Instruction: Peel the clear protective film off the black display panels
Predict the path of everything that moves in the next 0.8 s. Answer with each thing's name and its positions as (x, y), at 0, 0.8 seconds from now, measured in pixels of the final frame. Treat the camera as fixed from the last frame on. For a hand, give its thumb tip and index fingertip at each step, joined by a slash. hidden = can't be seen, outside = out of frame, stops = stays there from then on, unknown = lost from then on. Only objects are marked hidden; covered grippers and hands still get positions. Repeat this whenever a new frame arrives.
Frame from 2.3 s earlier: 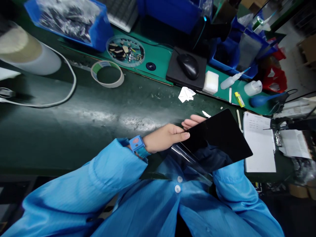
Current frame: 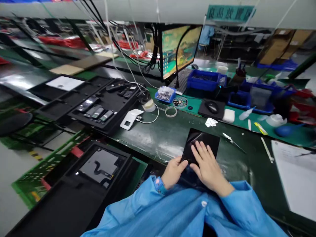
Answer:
black display panel: (199, 158) (204, 164)
clear protective film: (197, 165) (203, 169)
left hand: (190, 160)/(191, 161) (195, 169)/(194, 166)

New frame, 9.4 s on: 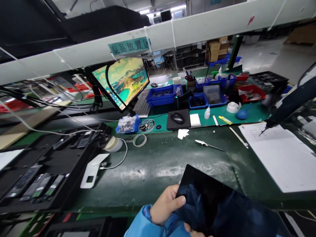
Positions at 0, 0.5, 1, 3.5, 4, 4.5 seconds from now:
black display panel: (227, 209) (195, 181) (194, 182) hidden hidden hidden
clear protective film: (227, 209) (195, 181) (194, 182) hidden (243, 212) (207, 229)
left hand: (187, 198)/(193, 201) (170, 187)/(174, 180) (172, 192)/(175, 180) unknown

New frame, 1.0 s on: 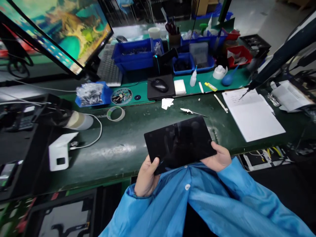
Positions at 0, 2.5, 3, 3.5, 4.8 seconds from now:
black display panel: (180, 145) hidden hidden hidden (190, 174)
clear protective film: (180, 145) hidden (219, 159) (190, 176) (196, 202)
thin metal tool with white wrapped handle: (192, 113) (192, 113) (192, 113) (192, 113) (184, 144)
right hand: (207, 142)/(200, 139) (217, 151)/(223, 152) (224, 167)/(221, 166) (227, 178)/(220, 178) (178, 150)/(176, 144)

